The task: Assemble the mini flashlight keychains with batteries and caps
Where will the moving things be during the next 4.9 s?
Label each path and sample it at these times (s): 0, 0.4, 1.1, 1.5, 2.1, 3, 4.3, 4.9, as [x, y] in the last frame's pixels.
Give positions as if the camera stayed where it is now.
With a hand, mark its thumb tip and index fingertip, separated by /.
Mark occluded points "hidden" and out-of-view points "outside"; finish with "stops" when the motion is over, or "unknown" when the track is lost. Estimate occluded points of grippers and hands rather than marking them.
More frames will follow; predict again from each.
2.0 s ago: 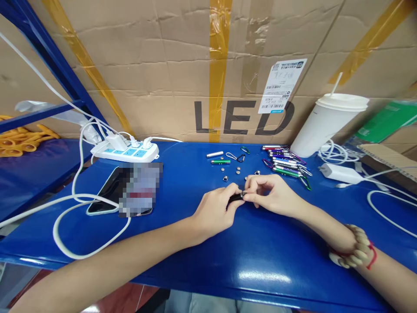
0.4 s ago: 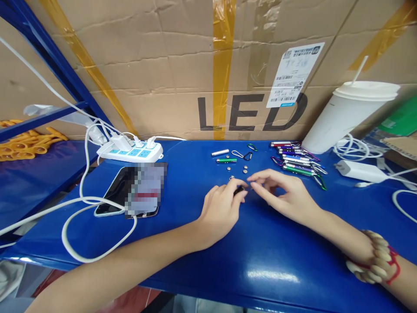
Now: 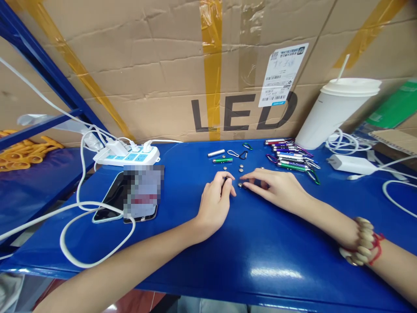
black mini flashlight body: [225, 181] [225, 180] [235, 192] [233, 191] [238, 196] stops
silver button battery: [240, 185] [246, 185] [250, 176] stops
left hand: [230, 179]/[235, 180] [228, 178]/[234, 182] [243, 187]/[250, 191] [242, 188]/[245, 187] [252, 195]/[248, 191] [251, 193]/[252, 191] [250, 195]/[245, 188] [250, 195]/[247, 189]
right hand: [247, 184]/[241, 181] [257, 174]/[251, 164] [262, 176]/[252, 172] [260, 174]/[250, 171] [257, 176]/[246, 171] [248, 180]/[246, 172] [246, 181]/[242, 173] [247, 184]/[239, 179]

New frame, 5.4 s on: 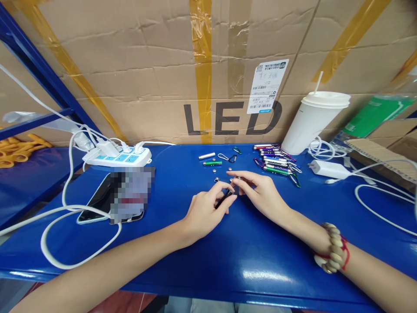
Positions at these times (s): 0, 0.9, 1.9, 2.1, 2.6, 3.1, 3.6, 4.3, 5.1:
black mini flashlight body: [223, 198] [223, 197] [222, 190] [222, 188] [221, 189] [223, 188] [226, 195] [224, 195] [222, 193]
silver button battery: [235, 179] [235, 179] [233, 179] [232, 178] [230, 186] [229, 186] [234, 193] [233, 193] [232, 189]
left hand: [233, 197]/[233, 193] [234, 197]/[233, 194] [228, 190]/[232, 190] [226, 188]/[230, 188] [227, 189]/[231, 186] [225, 190]/[231, 185] [229, 197]/[233, 198] stops
right hand: [234, 179]/[225, 174] [235, 178]/[230, 170] [232, 182]/[232, 175] [233, 179]/[230, 174] [232, 184]/[228, 184] [232, 191]/[232, 190] [234, 196]/[238, 200] [230, 198]/[239, 199] [233, 191]/[238, 194]

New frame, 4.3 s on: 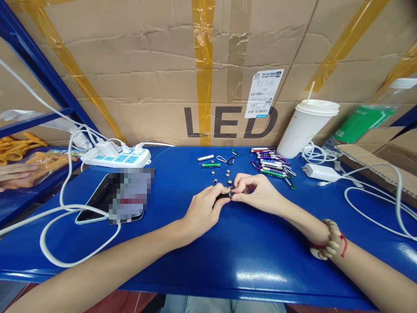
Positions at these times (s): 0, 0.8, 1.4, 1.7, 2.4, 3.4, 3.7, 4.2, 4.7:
left hand: [227, 197]/[228, 200] [227, 194]/[230, 192] [227, 193]/[235, 188] [225, 190]/[231, 189] [230, 194]/[232, 199] [230, 200]/[240, 201] [230, 198]/[239, 195] [229, 195]/[238, 190] [229, 194]/[235, 191]
right hand: [229, 198]/[237, 199] [232, 191]/[237, 195] [232, 187]/[243, 194] [229, 187]/[238, 193] [235, 196]/[239, 196] [233, 205]/[247, 205] [231, 202]/[245, 203] [231, 198]/[238, 198] [232, 193]/[234, 196]

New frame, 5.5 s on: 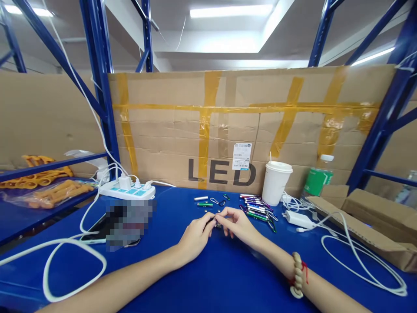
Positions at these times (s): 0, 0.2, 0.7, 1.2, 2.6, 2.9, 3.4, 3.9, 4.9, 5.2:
black mini flashlight body: [210, 221] [208, 220] [206, 221] [210, 223] [212, 228] [212, 228] [213, 229] [212, 230] [212, 226] [213, 225]
left hand: [215, 219]/[217, 226] [214, 218]/[217, 218] [215, 219]/[217, 224] [216, 222]/[218, 226] [217, 228]/[217, 235] [218, 227]/[219, 232] [219, 229]/[221, 230] [220, 230]/[221, 232] [218, 223]/[220, 230] [217, 224]/[220, 232]
right hand: [215, 216]/[219, 221] [214, 215]/[217, 219] [214, 219]/[214, 215] [218, 223]/[218, 225] [218, 229]/[223, 231] [219, 225]/[224, 229] [218, 225]/[222, 225] [219, 226]/[221, 225] [221, 224]/[215, 219] [221, 226]/[218, 224]

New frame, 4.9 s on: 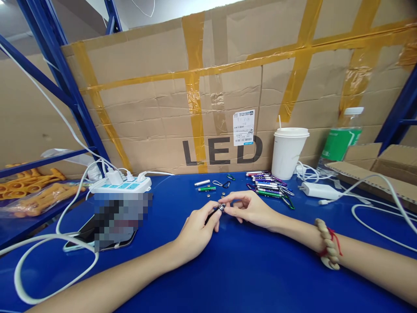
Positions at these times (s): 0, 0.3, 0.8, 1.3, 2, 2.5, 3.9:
black mini flashlight body: [214, 213] [216, 212] [217, 213] [218, 212] [218, 211] [222, 217] [216, 214]
silver button battery: [222, 208] [222, 209] [223, 210] [223, 209] [224, 208] [226, 217] hidden
left hand: [221, 210]/[224, 217] [220, 210]/[225, 219] [219, 213]/[222, 224] [220, 212]/[223, 223] [221, 209]/[224, 221] [222, 218]/[225, 227] [223, 215]/[228, 218]
right hand: [224, 210]/[217, 204] [225, 212]/[222, 210] [225, 213]/[223, 212] [224, 212]/[222, 211] [225, 213]/[224, 211] [227, 221]/[229, 224] [222, 213]/[233, 218]

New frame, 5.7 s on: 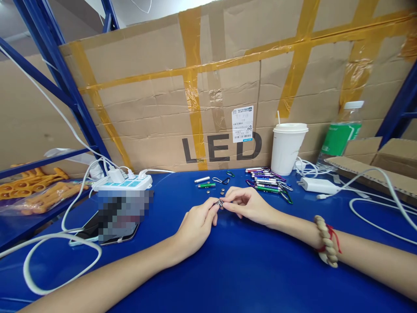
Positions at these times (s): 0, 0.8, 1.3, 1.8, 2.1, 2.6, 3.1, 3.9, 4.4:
black mini flashlight body: [216, 204] [215, 207] [214, 215] [214, 214] [213, 211] [213, 210] [211, 208] [212, 206] [215, 207]
silver button battery: [221, 203] [221, 206] [224, 212] hidden hidden hidden hidden hidden hidden
left hand: [217, 204]/[221, 214] [218, 206]/[219, 220] [221, 214]/[227, 218] [222, 214]/[228, 216] [222, 211]/[228, 211] [220, 210]/[223, 208] [219, 207]/[221, 203] [219, 205]/[224, 207] [219, 205]/[220, 218]
right hand: [222, 206]/[220, 206] [221, 210]/[228, 211] [223, 216]/[235, 218] [221, 211]/[234, 214] [218, 208]/[231, 210] [217, 206]/[228, 207] [218, 206]/[224, 206] [221, 207]/[218, 204] [222, 209]/[221, 208]

